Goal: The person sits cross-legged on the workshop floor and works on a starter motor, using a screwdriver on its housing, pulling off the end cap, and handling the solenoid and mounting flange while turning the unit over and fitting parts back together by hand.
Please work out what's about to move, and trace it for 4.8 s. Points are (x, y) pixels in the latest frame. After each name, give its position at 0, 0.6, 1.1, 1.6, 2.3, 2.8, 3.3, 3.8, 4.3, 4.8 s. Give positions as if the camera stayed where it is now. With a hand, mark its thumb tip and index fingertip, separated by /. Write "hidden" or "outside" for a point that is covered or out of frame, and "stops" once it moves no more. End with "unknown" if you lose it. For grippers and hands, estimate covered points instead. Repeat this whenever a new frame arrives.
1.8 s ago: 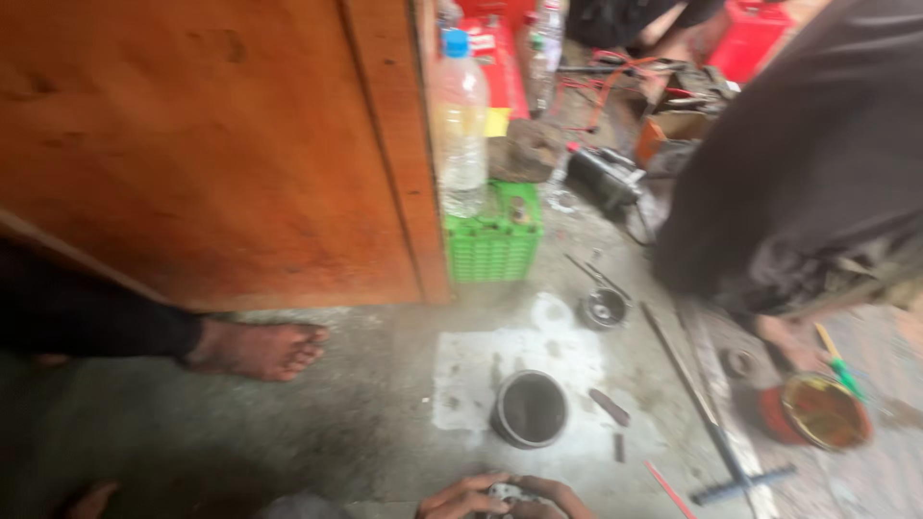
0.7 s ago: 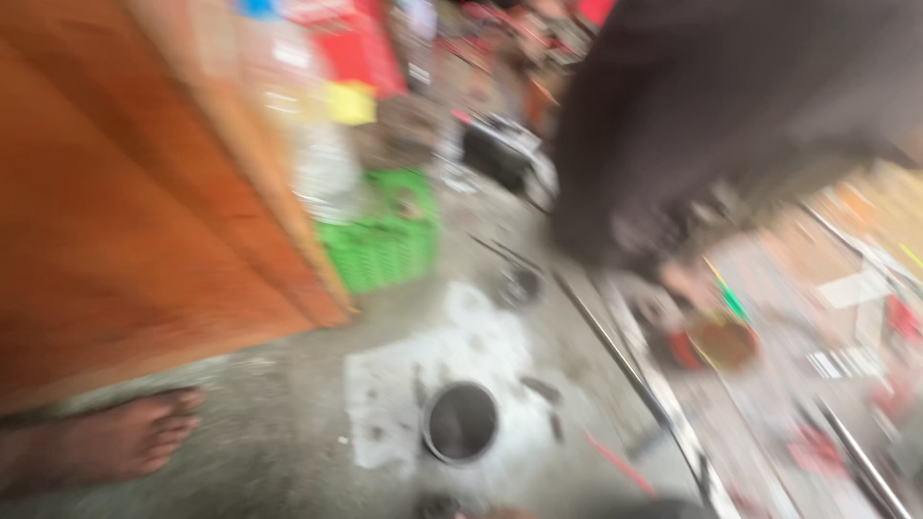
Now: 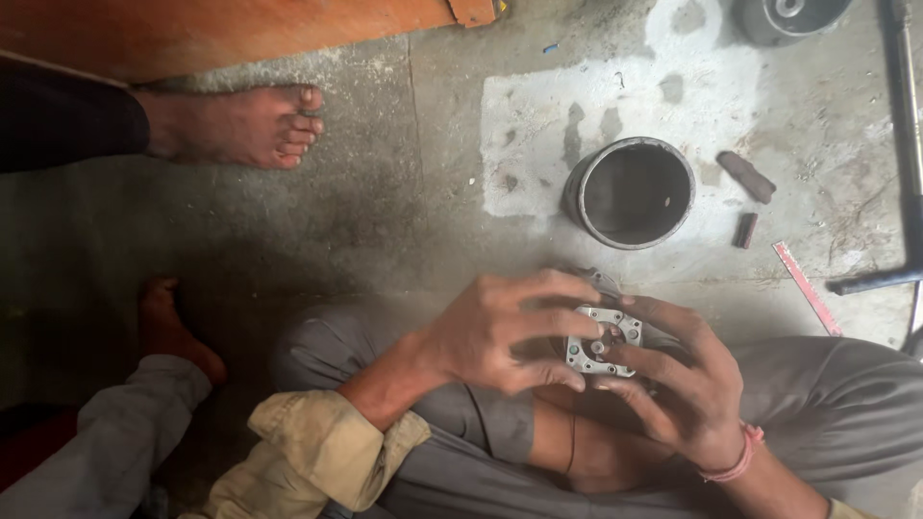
starter motor with brush plate and solenoid: (606, 340) (606, 330) (618, 324) (605, 314) (595, 329) (581, 357) (586, 356) (610, 341) (616, 336) (598, 343)
left hand: (582, 387)/(604, 328) (594, 322)/(604, 296) (604, 308)/(611, 279) (588, 298)/(598, 270) (573, 319)/(585, 287) (542, 370)/(569, 339) (536, 411)/(566, 344) (598, 377)/(602, 294) (599, 376)/(598, 283) (595, 380)/(588, 290)
right hand: (600, 382)/(609, 346) (594, 369)/(611, 340) (594, 350)/(623, 333) (555, 345)/(609, 316) (561, 368)/(593, 329) (541, 401)/(569, 371) (554, 397)/(575, 389) (570, 370)/(608, 347) (587, 378)/(624, 317) (574, 388)/(594, 321)

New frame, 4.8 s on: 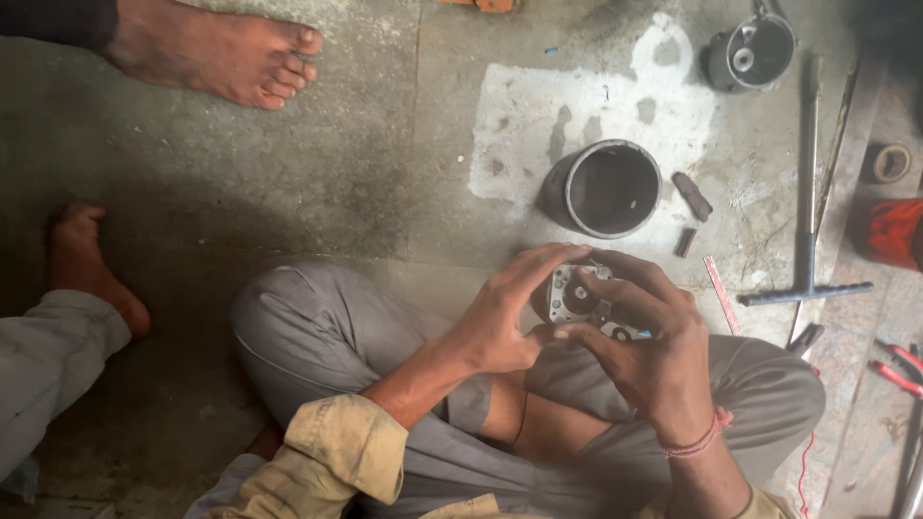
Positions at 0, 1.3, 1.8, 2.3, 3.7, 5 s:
starter motor with brush plate and solenoid: (587, 296) (604, 347) (604, 348) (603, 356) (610, 346) (606, 330)
red hacksaw blade piece: (723, 296) (723, 296) (723, 296) (723, 296) (723, 296) (765, 234)
left hand: (576, 331)/(588, 246) (601, 343)/(618, 306) (594, 341)/(616, 316) (601, 351)/(625, 325) (603, 356)/(619, 310) (589, 318)/(605, 289)
right hand: (561, 334)/(585, 276) (578, 373)/(615, 329) (587, 389)/(604, 353) (584, 382)/(616, 349) (584, 375)/(626, 329) (788, 283)/(820, 249)

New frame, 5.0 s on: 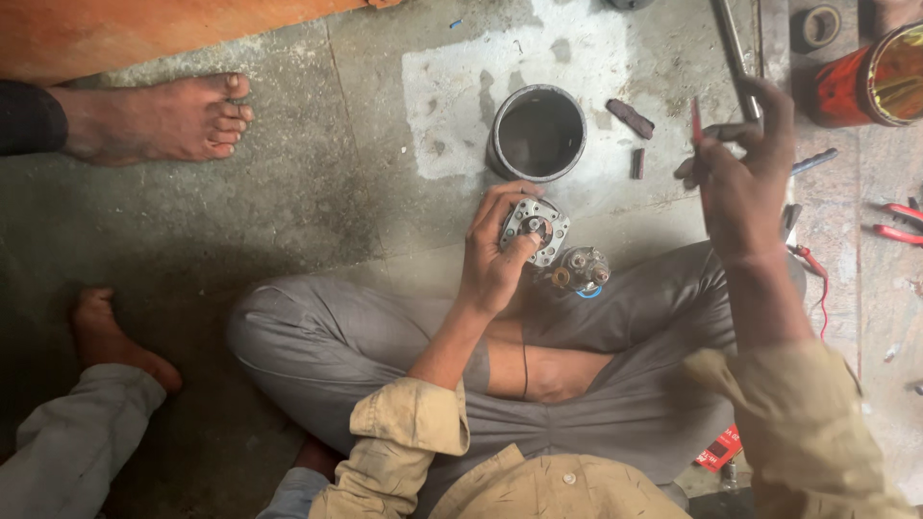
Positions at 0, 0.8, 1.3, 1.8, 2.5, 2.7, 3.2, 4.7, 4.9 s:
starter motor with brush plate and solenoid: (548, 245) (534, 230) (528, 228) (528, 229) (521, 244) (533, 248) (532, 242) (522, 235) (526, 235)
red hacksaw blade piece: (697, 123) (638, 214) (590, 262) (589, 242) (605, 218) (632, 215) (630, 240) (608, 209) (606, 211)
left hand: (530, 238)/(538, 210) (527, 232)/(530, 205) (528, 232)/(528, 202) (536, 234)/(529, 194) (516, 239)/(521, 211) (525, 240)/(525, 210) (526, 240)/(526, 210) (535, 245)/(508, 206) (539, 246)/(513, 206)
right hand: (710, 157)/(729, 117) (568, 221)/(575, 207) (533, 219)/(552, 212) (548, 210)/(560, 207) (541, 221)/(555, 217) (561, 214)/(583, 209) (558, 238)/(563, 224) (555, 230)/(548, 207) (564, 235)/(540, 220)

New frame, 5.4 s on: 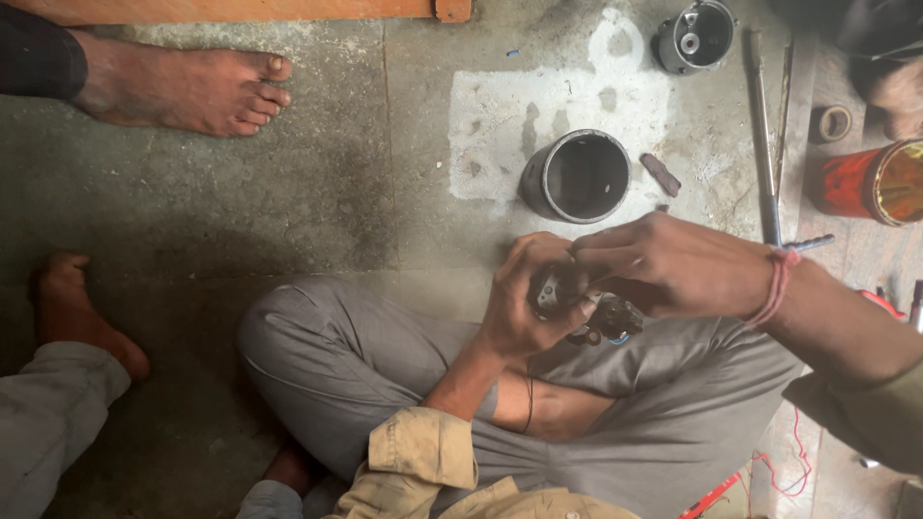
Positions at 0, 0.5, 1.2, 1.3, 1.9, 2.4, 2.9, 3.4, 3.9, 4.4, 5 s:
starter motor with brush plate and solenoid: (577, 300) (567, 290) (579, 291) (580, 293) (571, 282) (604, 309) (608, 323) (598, 318) (605, 316) (591, 307) (586, 313)
red hacksaw blade piece: (635, 283) (637, 257) (608, 253) (601, 273) (642, 248) (664, 235) stops
left hand: (592, 305)/(571, 262) (576, 287)/(556, 242) (585, 286)/(575, 242) (586, 287)/(576, 237) (571, 282)/(563, 241) (622, 325)/(607, 279) (598, 328)/(596, 275) (603, 329)/(593, 265) (596, 367)/(601, 292) (598, 346)/(585, 321) (581, 334)/(580, 318)
right hand: (613, 302)/(580, 282) (589, 278)/(573, 263) (580, 278)/(562, 259) (574, 279)/(557, 260) (663, 216)/(661, 214) (640, 310)/(635, 286) (622, 316)/(615, 289) (611, 313)/(612, 294) (615, 309)/(618, 291) (602, 305)/(610, 287) (593, 305)/(598, 289)

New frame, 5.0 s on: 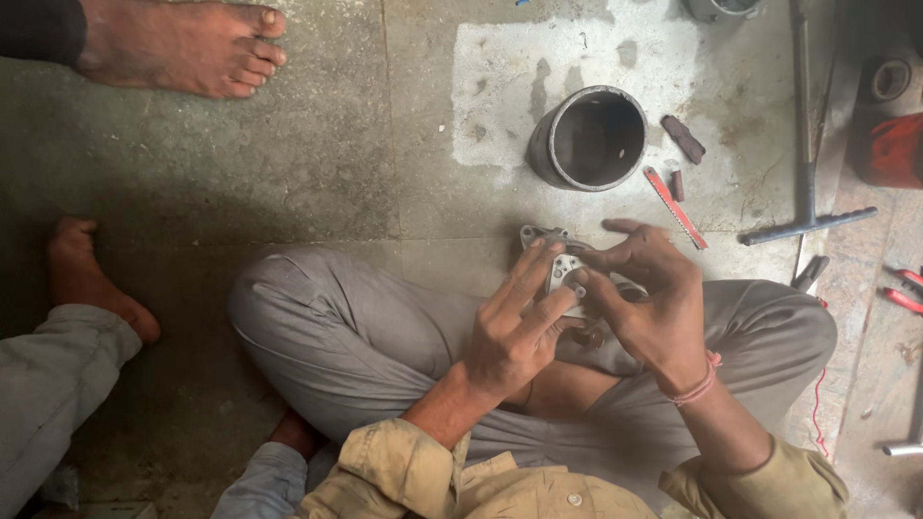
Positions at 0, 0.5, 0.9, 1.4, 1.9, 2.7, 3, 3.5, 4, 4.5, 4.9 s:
starter motor with brush plate and solenoid: (577, 285) (588, 286) (584, 267) (565, 252) (565, 250) (579, 282) (579, 289) (588, 299) (578, 287) (566, 289) (563, 294)
left hand: (572, 307)/(569, 290) (570, 327)/(577, 291) (562, 295)/(575, 267) (542, 285)/(563, 254) (557, 281)/(566, 249) (567, 303)/(587, 297) (567, 309)/(589, 305) (582, 330)/(585, 324) (566, 307)/(571, 309) (582, 325)/(569, 308) (573, 324)/(565, 315)
right hand: (585, 277)/(590, 260) (587, 267)/(597, 249) (587, 249)/(590, 239) (571, 229)/(567, 207) (581, 252)/(557, 199) (604, 283)/(570, 246) (605, 287)/(581, 246) (596, 291)/(598, 274) (583, 283)/(588, 257) (579, 291)/(558, 254) (574, 287)/(561, 259)

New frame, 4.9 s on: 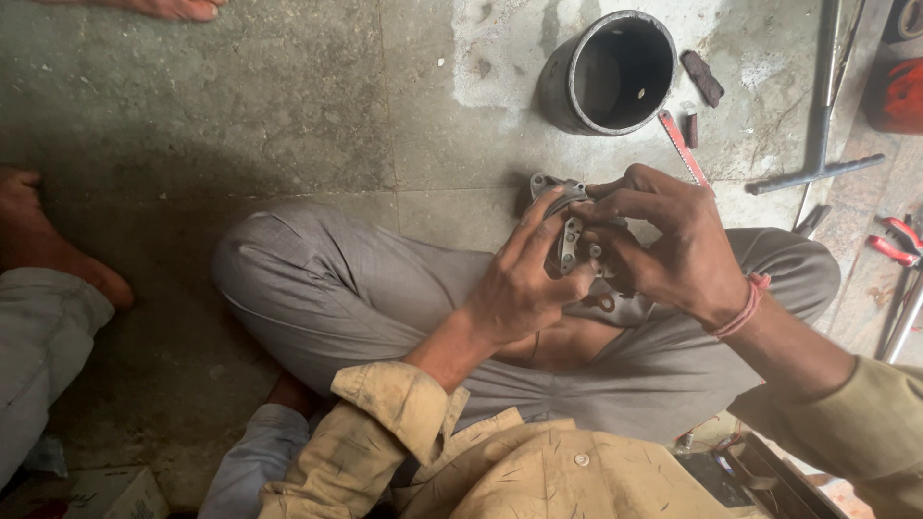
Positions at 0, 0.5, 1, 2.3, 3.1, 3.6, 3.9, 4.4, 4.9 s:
starter motor with brush plate and solenoid: (584, 247) (611, 258) (617, 256) (616, 250) (620, 259) (617, 260) (620, 252) (600, 211) (606, 216)
left hand: (591, 278)/(587, 269) (579, 272)/(606, 271) (574, 269)/(623, 217) (608, 279)/(612, 212) (606, 285)/(609, 227) (603, 285)/(606, 222) (604, 280)/(604, 212) (598, 245)/(580, 154) (596, 258)/(590, 152)
right hand: (596, 239)/(585, 210) (613, 241)/(617, 225) (625, 221)/(630, 215) (614, 281)/(631, 219) (632, 290)/(662, 283) (647, 282)/(682, 261) (707, 266)/(652, 226) (694, 217)/(629, 187) (722, 215)/(630, 198)

